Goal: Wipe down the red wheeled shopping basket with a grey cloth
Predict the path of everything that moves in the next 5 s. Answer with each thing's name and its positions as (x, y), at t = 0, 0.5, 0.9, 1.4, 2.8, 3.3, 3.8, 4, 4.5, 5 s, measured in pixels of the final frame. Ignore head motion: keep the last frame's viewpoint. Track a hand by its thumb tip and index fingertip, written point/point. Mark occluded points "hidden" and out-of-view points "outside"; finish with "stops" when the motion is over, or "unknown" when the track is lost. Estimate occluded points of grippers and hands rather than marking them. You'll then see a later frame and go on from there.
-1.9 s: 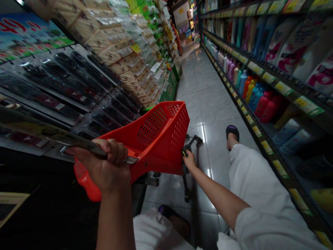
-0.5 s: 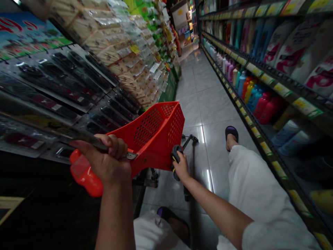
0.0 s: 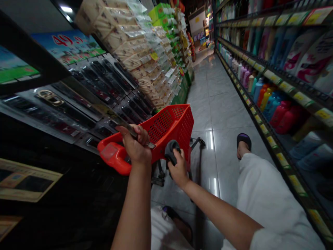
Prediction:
red wheeled shopping basket: (163, 135) (158, 136) (157, 136) (165, 138) (169, 136) (167, 138) (163, 139) (164, 136) (160, 136) (154, 139)
grey cloth: (172, 151) (162, 150) (166, 151) (188, 162) (194, 150) (188, 167) (181, 161) (168, 154) (164, 151) (168, 141)
left hand: (114, 123)/(138, 135) (114, 126)/(138, 136) (115, 126)/(138, 135) (116, 123)/(139, 134) (110, 126)/(139, 138) (116, 126)/(140, 137) (115, 126)/(139, 136) (115, 125)/(139, 137) (113, 128)/(137, 137) (111, 131)/(137, 139)
right hand: (170, 162)/(170, 149) (166, 164)/(159, 151) (169, 163)/(162, 152) (187, 170)/(185, 159) (191, 154)/(191, 145) (185, 172)/(186, 162) (177, 170)/(176, 157) (166, 167)/(164, 155) (165, 163)/(160, 150) (171, 150)/(162, 140)

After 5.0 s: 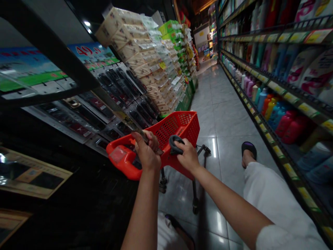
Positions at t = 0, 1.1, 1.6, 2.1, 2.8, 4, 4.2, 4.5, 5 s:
red wheeled shopping basket: (168, 140) (155, 156) (155, 161) (155, 166) (154, 175) (153, 178) (152, 180) (154, 173) (151, 174)
grey cloth: (175, 144) (173, 158) (177, 152) (131, 117) (140, 114) outside (76, 104) (30, 38) (133, 128)
left hand: (132, 131)/(151, 140) (137, 128)/(152, 139) (134, 130)/(153, 131) unknown
right hand: (178, 154)/(170, 143) (173, 171)/(164, 161) (178, 163)/(169, 155) (135, 132)/(121, 117) (139, 128)/(128, 117) (14, 134)/(14, 141) (98, 114)/(73, 124) (81, 75)/(19, 48) (140, 140)/(125, 137)

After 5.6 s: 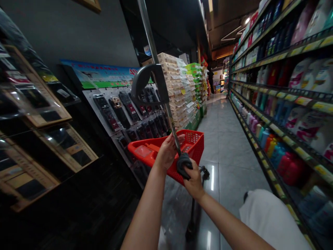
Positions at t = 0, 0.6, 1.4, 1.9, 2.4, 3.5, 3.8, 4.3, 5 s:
red wheeled shopping basket: (174, 154) (181, 153) (182, 150) (177, 150) (181, 148) (185, 149) (186, 149) (186, 150) (189, 150)
grey cloth: (184, 165) (194, 163) (195, 170) (194, 161) (199, 152) (217, 141) (215, 137) (215, 136) (220, 135)
left hand: (176, 136)/(177, 130) (177, 136)/(177, 128) (181, 137)/(182, 133) (171, 149)/(168, 161) (180, 146)/(178, 157) (185, 146)/(183, 139) (182, 144)/(182, 139) (182, 143)/(182, 139) (188, 140)/(187, 138)
right hand: (187, 172)/(179, 162) (190, 173)/(187, 162) (192, 175)/(191, 167) (191, 165)/(191, 156) (197, 158)/(193, 148) (217, 143)/(212, 136) (216, 138)/(210, 133) (214, 138)/(209, 137) (218, 142)/(216, 133)

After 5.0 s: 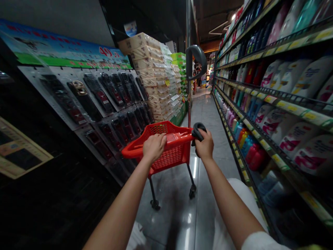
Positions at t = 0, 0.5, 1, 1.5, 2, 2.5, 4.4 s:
grey cloth: (198, 131) (187, 138) (177, 145) (167, 148) (187, 139) (193, 140) (186, 143)
left hand: (166, 137)/(165, 135) (166, 132)/(166, 136) (162, 129)/(167, 135) (161, 132)/(165, 135) (165, 135)/(159, 139) (168, 136)/(160, 141) (170, 135)/(163, 139)
right hand: (195, 138)/(194, 129) (185, 145)/(183, 136) (177, 152)/(172, 143) (172, 156)/(163, 149) (189, 147)/(183, 138) (193, 139)/(192, 133) (185, 142)/(186, 136)

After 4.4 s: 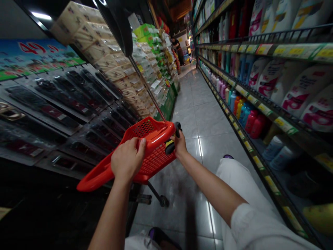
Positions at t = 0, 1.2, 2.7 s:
red wheeled shopping basket: (148, 149) hidden (155, 144)
grey cloth: (174, 138) (150, 151) (183, 154)
right hand: (171, 137)/(172, 128) (158, 160)/(143, 156) (181, 149)/(182, 145)

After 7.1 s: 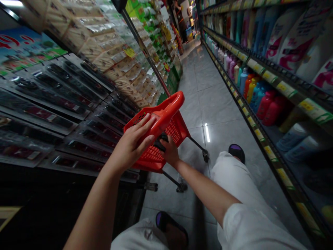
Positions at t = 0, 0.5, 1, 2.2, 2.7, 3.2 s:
grey cloth: (161, 142) (166, 142) (166, 132) (171, 144) (181, 146) (179, 148)
left hand: (156, 138)/(157, 118) (157, 138)/(158, 117) (159, 136)/(159, 116) (161, 136)/(162, 116) stops
right hand: (162, 147)/(161, 137) (166, 150)/(165, 139) (161, 138)/(161, 127) (169, 153)/(169, 142) (178, 150)/(180, 142) (177, 153)/(176, 144)

